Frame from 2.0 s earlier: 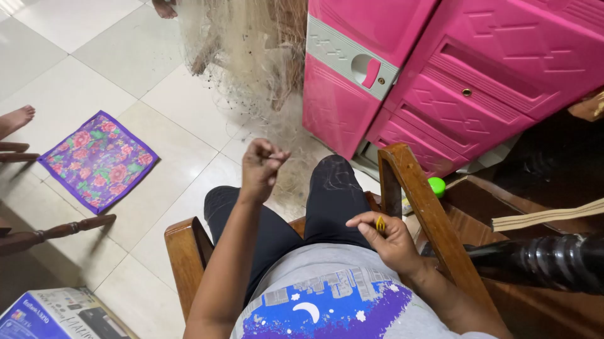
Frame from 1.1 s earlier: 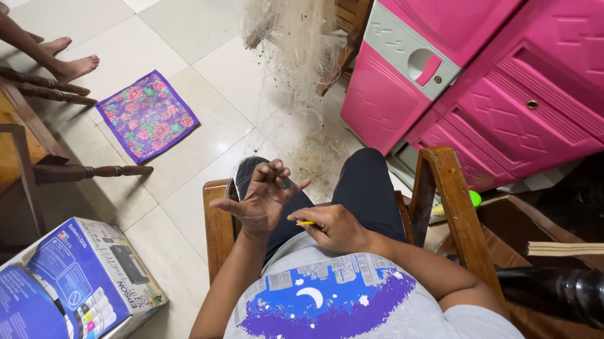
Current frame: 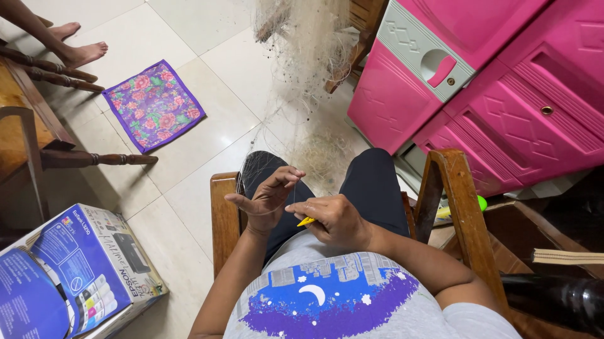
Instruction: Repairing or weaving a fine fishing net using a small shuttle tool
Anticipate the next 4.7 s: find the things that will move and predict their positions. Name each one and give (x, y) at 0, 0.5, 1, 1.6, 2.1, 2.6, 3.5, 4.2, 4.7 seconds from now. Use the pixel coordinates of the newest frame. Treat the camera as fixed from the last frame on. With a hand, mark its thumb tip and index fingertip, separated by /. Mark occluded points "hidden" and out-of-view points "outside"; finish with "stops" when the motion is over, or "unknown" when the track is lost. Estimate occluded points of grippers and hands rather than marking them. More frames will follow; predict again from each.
yellow netting shuttle: (308, 221) (312, 196) (304, 215) (302, 214) (313, 206) (328, 215) (333, 215) (316, 215) (315, 214)
fine translucent fishing net: (307, 66) (311, 64) (308, 64) (305, 67) (304, 63) (305, 60) (315, 62) (308, 75) (308, 78)
left hand: (224, 198)/(295, 179) (228, 198)/(295, 184) (230, 193)/(285, 178) (280, 184)/(263, 188) (295, 182)/(265, 184) (257, 166)/(265, 160) (266, 176)/(275, 180) (250, 183)/(255, 180) (249, 183)/(251, 188)
right hand: (299, 213)/(291, 212) (300, 182)/(302, 179) (296, 198)/(294, 196) (296, 200)/(293, 198) (299, 202)/(296, 199) (315, 213)/(311, 211) (324, 210)/(321, 210) (308, 213)/(301, 205) (306, 213)/(300, 200)

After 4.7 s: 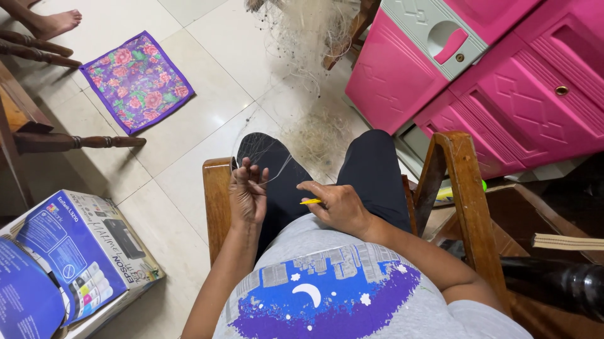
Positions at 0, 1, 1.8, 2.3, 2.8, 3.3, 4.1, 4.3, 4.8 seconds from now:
yellow netting shuttle: (313, 202) (310, 202) (316, 199) (316, 153) (350, 127) (319, 143) (228, 263) (235, 267) (304, 186)
fine translucent fishing net: (305, 52) (304, 49) (302, 42) (302, 37) (299, 37) (298, 40) (308, 40) (310, 39) (305, 37)
left hand: (242, 168)/(245, 173) (292, 185)/(263, 179) (268, 183)/(260, 183) (287, 192)/(268, 185) (294, 203)/(270, 187) (295, 198)/(271, 182) (278, 197)/(268, 185) (288, 194)/(270, 189) (267, 170)/(258, 179)
right hand: (304, 201)/(297, 188) (304, 203)/(295, 185) (299, 205)/(291, 185) (336, 142)/(322, 142) (325, 129)/(338, 135) (297, 159)/(303, 160) (227, 278)/(221, 270) (232, 283)/(225, 280) (297, 185)/(294, 185)

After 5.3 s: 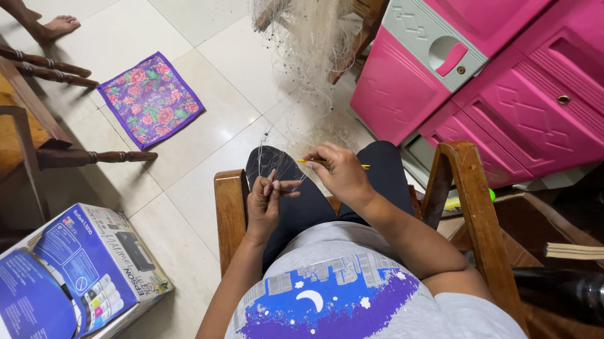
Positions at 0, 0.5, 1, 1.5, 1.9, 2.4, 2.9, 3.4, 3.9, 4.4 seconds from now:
yellow netting shuttle: (328, 164) (327, 164) (319, 166) (285, 194) (308, 188) (299, 211) (305, 203) (299, 202) (332, 200) (341, 193)
fine translucent fishing net: (308, 58) (306, 61) (306, 61) (306, 59) (307, 58) (312, 55) (324, 53) stops
right hand: (305, 163)/(305, 159) (306, 164)/(305, 162) (299, 170)/(296, 163) (268, 241)/(266, 239) (270, 239)/(269, 233) (295, 216)/(280, 193) (265, 217)/(258, 175) (259, 222)/(251, 188) (293, 237)/(292, 231) (313, 238)/(306, 239)

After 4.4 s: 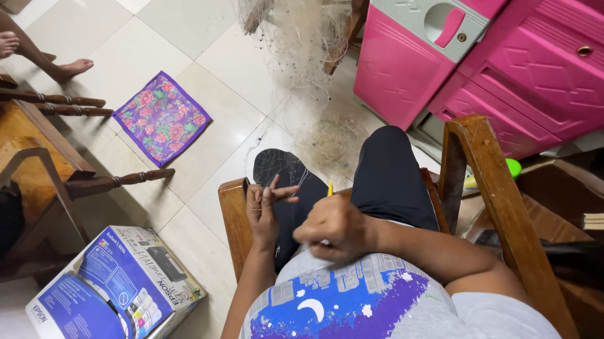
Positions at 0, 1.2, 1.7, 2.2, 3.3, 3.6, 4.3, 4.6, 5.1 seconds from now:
yellow netting shuttle: (330, 193) (334, 225) (328, 219) (322, 223) (320, 217) (323, 208) (297, 168) (302, 166) (310, 165)
fine translucent fishing net: (297, 52) (290, 31) (276, 37) (273, 41) (276, 49) (276, 48) (281, 49) stops
left hand: (266, 189)/(263, 198) (217, 202)/(215, 213) (190, 203)/(227, 166) (192, 199)/(227, 176) (201, 196)/(241, 181) (201, 197)/(248, 176) (212, 197)/(274, 169) (265, 168)/(266, 165) (263, 165)/(268, 163)
right hand: (306, 242)/(300, 244) (306, 245)/(305, 251) (299, 231)/(293, 239) (294, 235)/(289, 244) (290, 239)/(276, 248) (297, 225)/(282, 232) (281, 169)/(259, 166) (293, 137)/(261, 131) (282, 168)/(289, 161)

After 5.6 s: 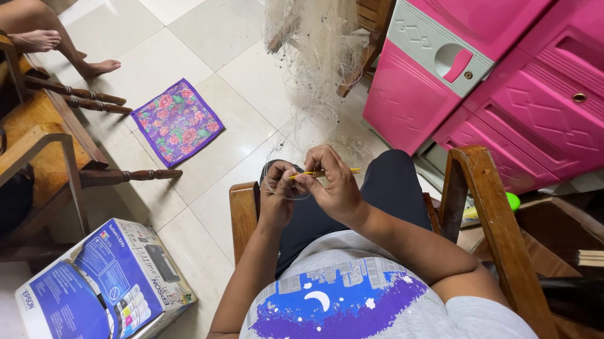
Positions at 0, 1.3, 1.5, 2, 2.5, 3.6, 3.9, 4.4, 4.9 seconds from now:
yellow netting shuttle: (323, 173) (325, 181) (331, 177) (389, 175) (373, 202) (342, 215) (339, 214) (344, 160) (317, 221)
left hand: (287, 171)/(294, 171) (311, 167)/(313, 164) (303, 167)/(312, 166) (252, 173)/(299, 158) (245, 178)/(302, 175) (241, 179)/(280, 175) (239, 182)/(280, 178) (240, 180)/(286, 181) (299, 192)/(287, 186)
right hand: (299, 173)/(308, 170) (315, 182)/(348, 159) (317, 181)/(324, 174) (391, 171)/(383, 167) (345, 202)/(338, 193) (316, 230)/(309, 223) (314, 226)/(303, 217) (333, 157)/(327, 157) (310, 227)/(300, 226)

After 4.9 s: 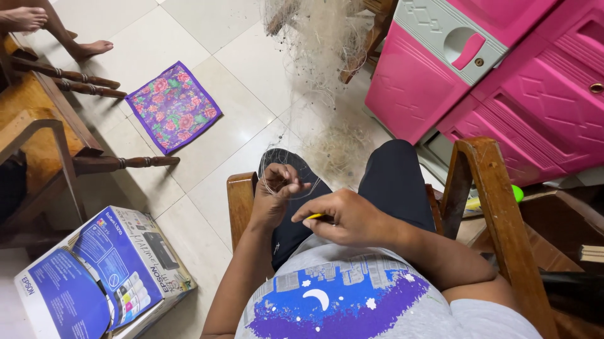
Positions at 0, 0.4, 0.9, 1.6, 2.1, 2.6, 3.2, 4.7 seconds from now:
yellow netting shuttle: (317, 217) (329, 165) (330, 168) (308, 175) (330, 186) (358, 205) (342, 199) (341, 203)
left hand: (299, 184)/(285, 177) (283, 166)/(287, 169) (284, 167)/(289, 168) (298, 168)/(301, 171) (291, 162)/(294, 165) (295, 165)/(295, 166) (263, 182)/(277, 151) (248, 172)/(256, 175)
right hand: (309, 223)/(300, 222) (314, 167)/(304, 157) (310, 172)/(307, 163) (294, 180)/(293, 174) (332, 194)/(324, 186) (332, 206)/(326, 204) (320, 204)/(313, 201) (314, 207)/(305, 202)

